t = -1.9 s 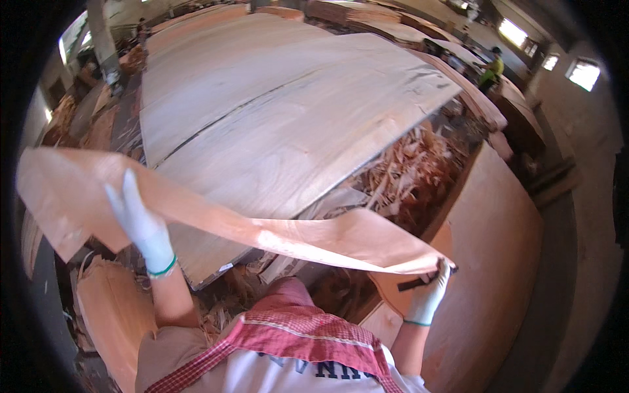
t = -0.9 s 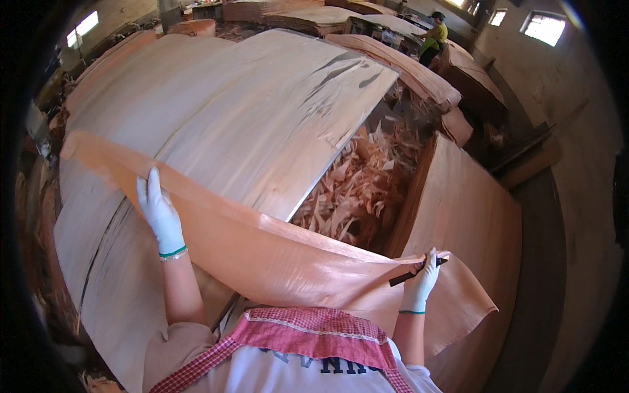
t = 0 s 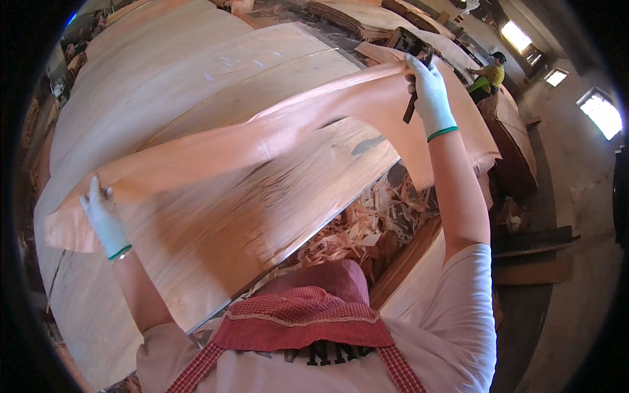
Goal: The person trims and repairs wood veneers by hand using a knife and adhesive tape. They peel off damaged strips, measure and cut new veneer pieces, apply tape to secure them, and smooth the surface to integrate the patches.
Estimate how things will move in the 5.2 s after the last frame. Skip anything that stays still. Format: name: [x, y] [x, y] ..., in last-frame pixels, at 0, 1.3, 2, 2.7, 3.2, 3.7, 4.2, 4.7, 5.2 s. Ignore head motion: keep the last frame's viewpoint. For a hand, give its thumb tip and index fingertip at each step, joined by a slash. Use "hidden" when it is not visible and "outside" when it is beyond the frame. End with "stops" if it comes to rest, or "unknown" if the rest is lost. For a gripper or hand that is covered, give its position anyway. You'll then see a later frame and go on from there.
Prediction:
pink wood veneer sheet: [275, 133] [299, 148] [307, 146] [310, 143] [313, 146] [310, 144] [328, 118] [336, 115] [344, 116]
black utility knife: [413, 100] [381, 154] [384, 150] [384, 148] [407, 147] [406, 146] [411, 119] [391, 93] [386, 88]
left hand: [96, 182]/[93, 186] [222, 234]/[222, 234] [219, 239]/[217, 238] [220, 236]/[217, 236] [219, 242]/[216, 240] [214, 239]/[213, 240] [342, 127]/[332, 115] [354, 127]/[341, 115] [352, 126]/[341, 111]
right hand: [410, 57]/[409, 65] [375, 134]/[376, 137] [378, 132]/[379, 133] [378, 134]/[380, 134] [401, 134]/[401, 137] [399, 136]/[401, 138] [402, 104]/[403, 111] [380, 85]/[381, 88] [379, 89]/[381, 91]

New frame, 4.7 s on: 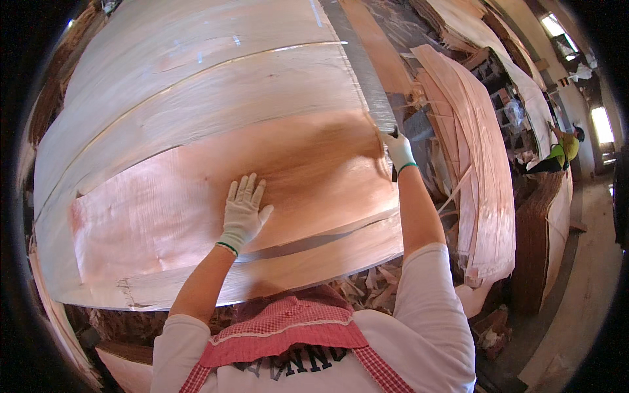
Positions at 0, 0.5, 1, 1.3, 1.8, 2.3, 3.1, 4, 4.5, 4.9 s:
pink wood veneer sheet: [246, 182] [267, 183] [188, 214] [168, 213] [146, 221] [94, 242] [131, 235] [238, 182] stops
black utility knife: [395, 152] [393, 141] [368, 170] [326, 200] [140, 228] [149, 217] [147, 221] [141, 258] [193, 252] [312, 230]
left hand: [271, 207]/[261, 180] [270, 203]/[262, 174] [280, 206]/[271, 181] [215, 197]/[204, 183] [96, 281]/[97, 288] [53, 240]/[46, 232] [100, 244]/[92, 242] [93, 255]/[88, 247] [136, 241]/[127, 229] [160, 235]/[154, 219]
right hand: [381, 133]/[385, 136] [378, 138]/[382, 141] [351, 138]/[349, 143] [307, 185]/[312, 180] [139, 236]/[148, 229] [146, 227]/[155, 217] [144, 229]/[153, 221] [141, 262]/[143, 256] [206, 257]/[205, 252] [322, 231]/[324, 229]

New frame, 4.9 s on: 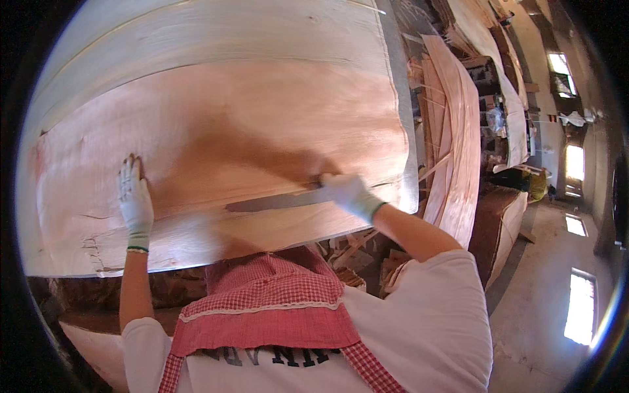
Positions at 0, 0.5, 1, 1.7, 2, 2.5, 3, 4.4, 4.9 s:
black utility knife: [318, 182] [422, 137] [256, 161] [54, 189] [89, 123] [149, 89] [290, 70] [265, 109] [269, 109]
left hand: [142, 178]/[137, 157] [140, 179]/[134, 162] [71, 180]/[62, 175] [57, 194]/[41, 189] [55, 195]/[47, 187] [110, 118]/[105, 105] [188, 85]/[189, 66] [56, 125]/[57, 119] unknown
right hand: [328, 184]/[331, 182] [417, 140]/[418, 132] [255, 165]/[258, 152] [55, 189]/[55, 184] [88, 126]/[92, 120] [158, 90]/[167, 84] [301, 72]/[304, 72] [269, 120]/[272, 115] [260, 111]/[269, 106]

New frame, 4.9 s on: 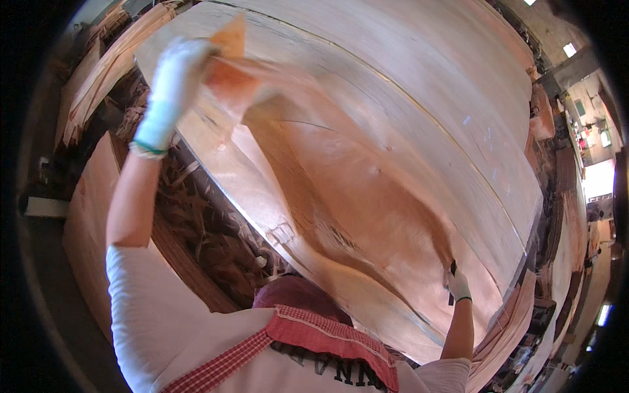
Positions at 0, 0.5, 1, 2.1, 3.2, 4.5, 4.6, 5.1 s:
black utility knife: [452, 275] [462, 275] [475, 293] [316, 158] [204, 98] [181, 37] [179, 40] [168, 38]
pink veneer offcut: [246, 93] [101, 252] [155, 201] hidden hidden hidden hidden hidden
left hand: [207, 59]/[211, 50] [105, 278]/[107, 276] [131, 211]/[131, 205] [149, 141]/[152, 138] [165, 68]/[170, 70] [140, 36]/[144, 37] [147, 32]/[151, 33] outside
right hand: [450, 273]/[451, 272] [460, 262]/[462, 263] [483, 273]/[486, 275] [324, 143]/[332, 147] [214, 80]/[215, 84] [178, 37]/[180, 41] [176, 40]/[180, 42] [170, 36]/[169, 39]

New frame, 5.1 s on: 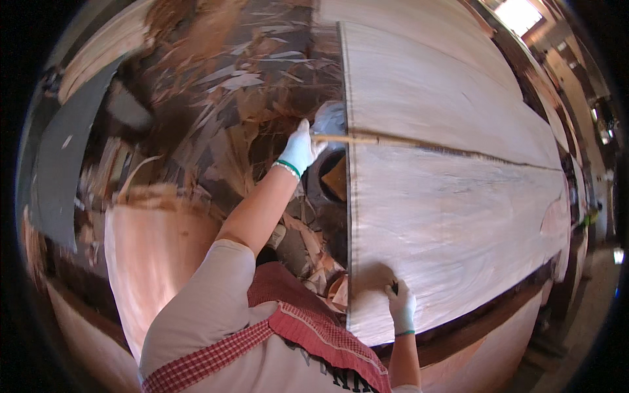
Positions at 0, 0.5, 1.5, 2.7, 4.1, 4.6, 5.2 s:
black utility knife: [394, 288] [301, 227] [318, 284] [319, 236] [320, 182] [360, 306] outside
strip of white adhesive tape: hidden hidden [298, 195] [320, 218] hidden [373, 278] outside
left hand: [302, 119]/[313, 127] [314, 144]/[316, 141] [297, 257]/[294, 249] [318, 215]/[325, 216] unknown
right hand: [384, 283]/[392, 286] [299, 222]/[301, 223] [314, 282]/[322, 273] [316, 229]/[319, 229] [318, 183]/[322, 186] [355, 300]/[354, 295] outside

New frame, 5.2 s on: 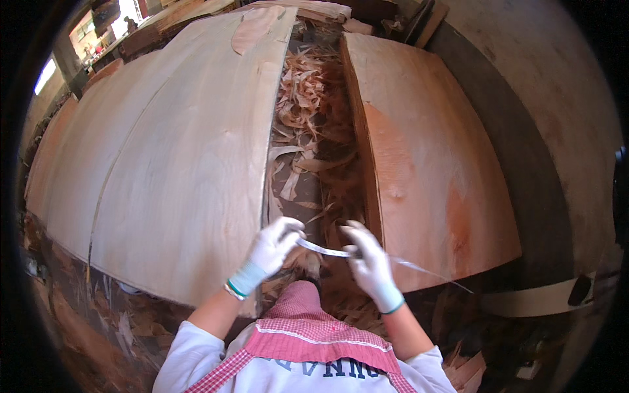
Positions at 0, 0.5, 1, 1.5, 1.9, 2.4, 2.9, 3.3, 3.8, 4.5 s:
black utility knife: [354, 253] [349, 131] [328, 75] [282, 59] [272, 59] [266, 46] [313, 30] [282, 25] [280, 25] [316, 9]
strip of white adhesive tape: [324, 251] [332, 122] [309, 71] [265, 60] [252, 59] [280, 51] [309, 33] [278, 28] [289, 29] [308, 15]
left hand: [292, 232]/[295, 225] [320, 112]/[318, 105] [294, 65]/[289, 62] [253, 60]/[247, 60] [239, 58]/[234, 56] [264, 48]/[255, 45] [287, 39]/[286, 40] [280, 35]/[280, 35] [279, 34]/[273, 31] [244, 23]/[243, 24]
right hand: [357, 253]/[354, 230] [345, 131]/[343, 131] [325, 75]/[325, 76] [278, 59]/[281, 60] [261, 60]/[263, 62] [263, 46]/[266, 47] [307, 31]/[312, 33] [280, 26]/[282, 28] [279, 26]/[281, 27] [308, 9]/[310, 10]

